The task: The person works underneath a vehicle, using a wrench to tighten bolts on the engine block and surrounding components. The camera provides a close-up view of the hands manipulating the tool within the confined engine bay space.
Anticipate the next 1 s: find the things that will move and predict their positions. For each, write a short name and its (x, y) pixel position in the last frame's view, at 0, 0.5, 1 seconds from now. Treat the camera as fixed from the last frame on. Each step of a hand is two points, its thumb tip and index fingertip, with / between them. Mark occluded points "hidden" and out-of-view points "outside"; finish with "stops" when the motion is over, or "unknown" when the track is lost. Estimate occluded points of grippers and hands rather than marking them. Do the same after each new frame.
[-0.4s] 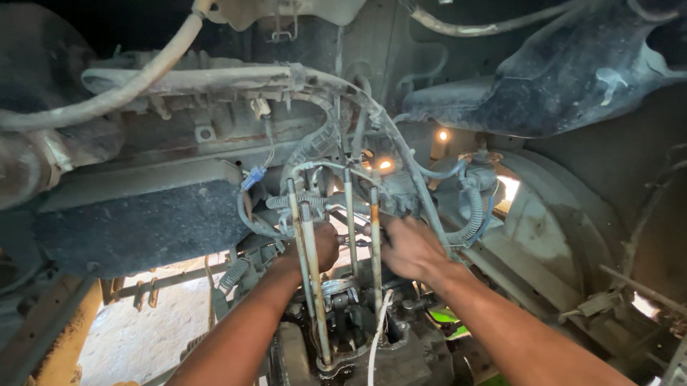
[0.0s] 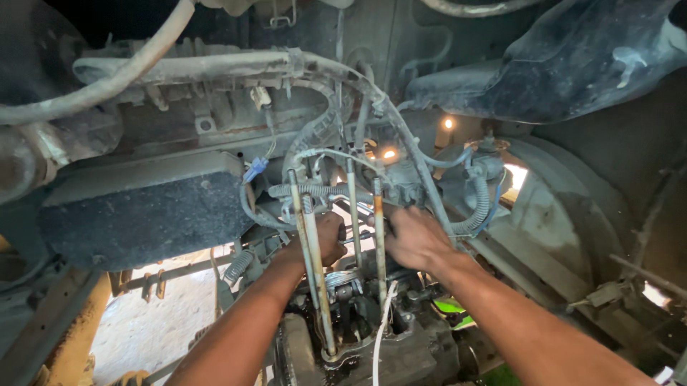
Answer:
metal wrench: (359, 214) (353, 212) (372, 201)
left hand: (340, 249)/(336, 235) (343, 242)/(343, 233) (355, 260)/(363, 248)
right hand: (377, 237)/(382, 217) (371, 233)/(390, 227) (397, 224)/(396, 210)

